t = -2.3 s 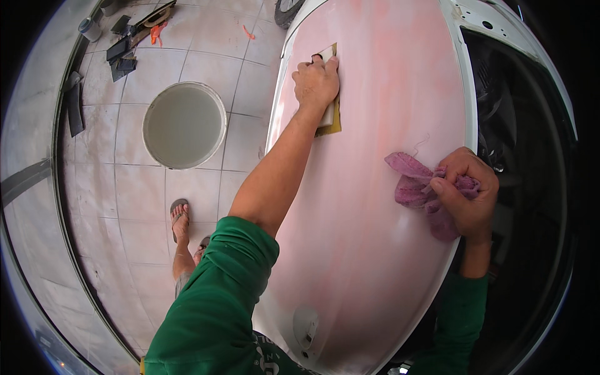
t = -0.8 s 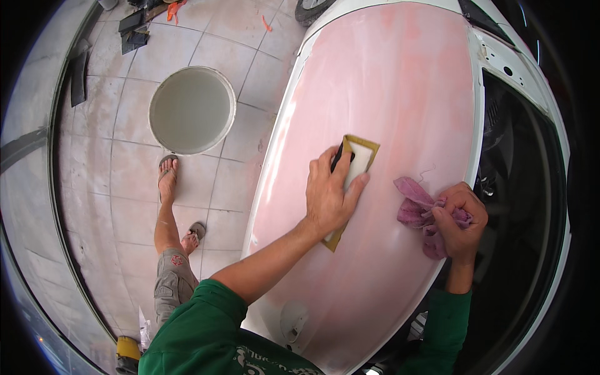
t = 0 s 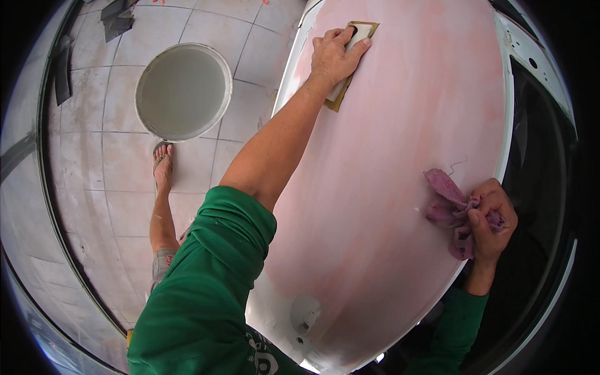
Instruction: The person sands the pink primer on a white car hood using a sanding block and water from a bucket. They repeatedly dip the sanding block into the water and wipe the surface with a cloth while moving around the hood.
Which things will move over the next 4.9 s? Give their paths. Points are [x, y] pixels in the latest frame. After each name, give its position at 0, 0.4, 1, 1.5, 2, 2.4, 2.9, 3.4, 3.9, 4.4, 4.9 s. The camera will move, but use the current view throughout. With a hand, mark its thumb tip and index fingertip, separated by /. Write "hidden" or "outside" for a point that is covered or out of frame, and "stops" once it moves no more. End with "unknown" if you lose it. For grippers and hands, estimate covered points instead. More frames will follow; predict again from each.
sanding block wrapped in sandpaper: [350, 64] [314, 208] [330, 120] [342, 63] [343, 204] [328, 242] [364, 146] [349, 103] [344, 67] [347, 199] [304, 286]
purple cloth: [457, 212] [467, 200] [461, 205] [461, 205] [452, 212] [455, 207] [457, 208] [457, 197] [458, 198] [465, 215] [466, 202]
left hand: [377, 55]/[357, 38] [322, 216]/[313, 187] [342, 113]/[329, 93] [368, 60]/[348, 43] [362, 188]/[349, 157] [342, 236]/[334, 207] [383, 127]/[363, 102] [370, 95]/[353, 74] [370, 66]/[357, 47] [360, 200]/[356, 167] [310, 287]/[308, 269]
right hand: [468, 214]/[479, 219] [482, 189]/[486, 196] [481, 193]/[484, 198] [471, 193]/[475, 199] [457, 192]/[462, 193] [458, 187]/[464, 189] [464, 188]/[469, 191] [473, 187]/[479, 195] [477, 191]/[483, 198] [481, 196]/[483, 203] [484, 184]/[484, 188]

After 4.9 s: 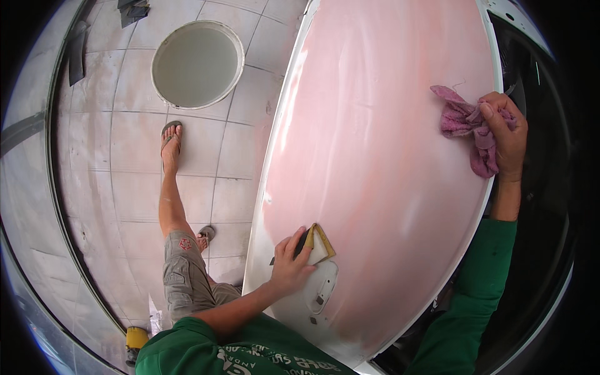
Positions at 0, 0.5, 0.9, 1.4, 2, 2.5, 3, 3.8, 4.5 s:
sanding block wrapped in sandpaper: [310, 253] [326, 190] [332, 44] [325, 120] [301, 162] [282, 237] [294, 213] [319, 177] [332, 78]
purple cloth: [470, 127] [469, 128] [462, 118] [470, 136] [471, 135] [466, 131] [475, 129] [472, 143] [471, 146]
left hand: [317, 255]/[313, 232] [331, 199]/[329, 171] [350, 40]/[337, 27] [331, 100]/[319, 84] [305, 137]/[293, 132] [289, 219]/[278, 208] [304, 216]/[297, 193] [328, 183]/[323, 152] [342, 80]/[335, 59]
right hand: [482, 103]/[484, 110] [482, 109]/[486, 115] [479, 102]/[485, 110] [482, 116]/[490, 124] [482, 114]/[487, 122] [480, 114]/[485, 121] [490, 114]/[495, 121] [485, 133]/[495, 143] [485, 146]/[498, 158]

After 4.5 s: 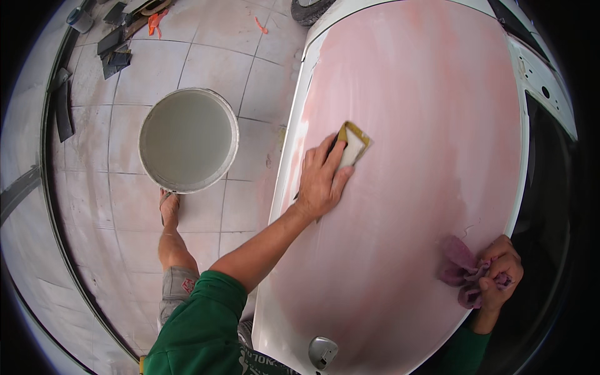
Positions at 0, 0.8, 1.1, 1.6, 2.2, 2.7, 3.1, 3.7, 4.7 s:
sanding block wrapped in sandpaper: [338, 166] [183, 154] [180, 175] [163, 153] [165, 152] [184, 180] [212, 185] [318, 204] [296, 281]
purple cloth: [467, 271] [231, 163] [240, 177] [258, 203] [413, 114] [229, 191] [191, 152] [358, 308] [458, 285]
left hand: [349, 167]/[341, 140] [191, 135]/[192, 136] [192, 154]/[193, 144] [169, 144]/[173, 136] [172, 131]/[174, 138] [184, 158]/[179, 151] [180, 148]/[174, 143] [324, 181]/[328, 163] [301, 286]/[295, 267]
right hand: [477, 282]/[490, 277] [236, 187]/[249, 165] [195, 161]/[202, 143] [239, 231]/[266, 212] [394, 132]/[391, 120] [225, 206]/[227, 193] [179, 168]/[191, 158] [361, 314]/[373, 311] [462, 292]/[459, 279]

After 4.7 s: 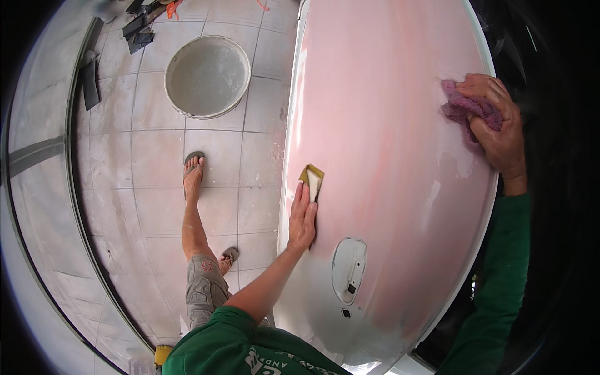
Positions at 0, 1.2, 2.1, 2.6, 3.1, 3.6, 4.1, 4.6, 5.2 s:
sanding block wrapped in sandpaper: [309, 199] [302, 161] [320, 65] [320, 103] [313, 114] [313, 105] [313, 95] [309, 74] [310, 103]
purple cloth: [470, 107] [446, 35] [459, 18] [460, 22] stops
left hand: [314, 202]/[306, 183] [310, 153]/[297, 139] [320, 47]/[310, 52] [324, 88]/[312, 88] [329, 113]/[319, 97] [327, 105]/[320, 90] [323, 102]/[318, 85] [321, 72]/[312, 59] [318, 92]/[306, 89]
right hand: [481, 119]/[465, 96] [456, 37]/[442, 20] [467, 32]/[456, 16] [466, 33]/[460, 21] [468, 29]/[464, 21] [473, 35]/[465, 23] [466, 29]/[467, 25] [464, 27]/[466, 23] [467, 29]/[462, 23]

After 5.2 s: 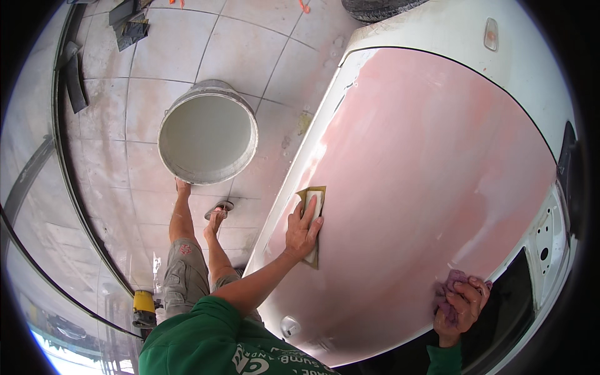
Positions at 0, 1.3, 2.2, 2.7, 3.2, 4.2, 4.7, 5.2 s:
sanding block wrapped in sandpaper: [309, 225] [270, 280] [329, 156] [360, 107] [374, 97] [376, 107] [356, 111] [356, 115]
purple cloth: [453, 292] [491, 243] [457, 279] [454, 293] stops
left hand: [320, 218]/[314, 198] [276, 271]/[272, 255] [341, 158]/[335, 133] [370, 95]/[357, 80] [382, 77]/[364, 68] [385, 88]/[366, 76] [375, 110]/[369, 85] [369, 112]/[367, 87]
right hand: [445, 305]/[451, 298] [496, 255]/[500, 239] [456, 292]/[461, 284] [441, 308]/[452, 300] [442, 300]/[448, 295] [442, 306]/[449, 299] [441, 310]/[451, 301] [445, 299]/[450, 294]

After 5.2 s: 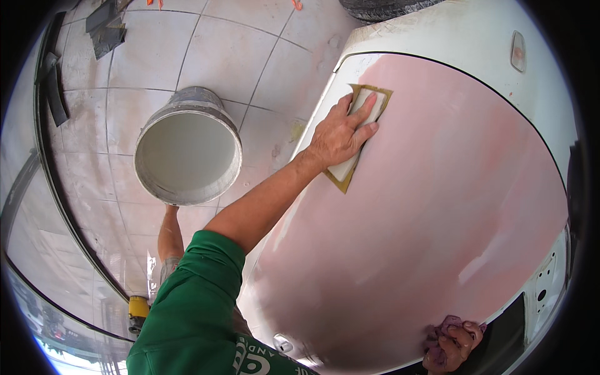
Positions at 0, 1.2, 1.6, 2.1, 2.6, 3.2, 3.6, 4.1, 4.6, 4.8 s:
sanding block wrapped in sandpaper: [356, 136] [356, 223] [328, 174] [328, 243] [167, 270] [133, 210] [143, 211] [126, 221] [124, 237] [119, 248]
purple cloth: [444, 336] [448, 327] [450, 324] [452, 314] [454, 291] [182, 160] [187, 197] [390, 343] [493, 231] [385, 294]
left hand: [371, 134]/[370, 103] [361, 236]/[370, 206] [339, 175]/[336, 146] [347, 246]/[346, 205] [150, 262]/[162, 253] [140, 207]/[131, 182] [143, 210]/[139, 184] [133, 215]/[129, 191] [133, 234]/[128, 210] [124, 242]/[123, 219]
right hand: [437, 338]/[442, 334] [435, 340]/[444, 332] [445, 333]/[450, 326] [451, 318]/[455, 315] [438, 290]/[449, 274] [181, 171]/[189, 147] [169, 181]/[177, 183] [371, 341]/[383, 337] [467, 236]/[480, 219] [348, 303]/[367, 294]

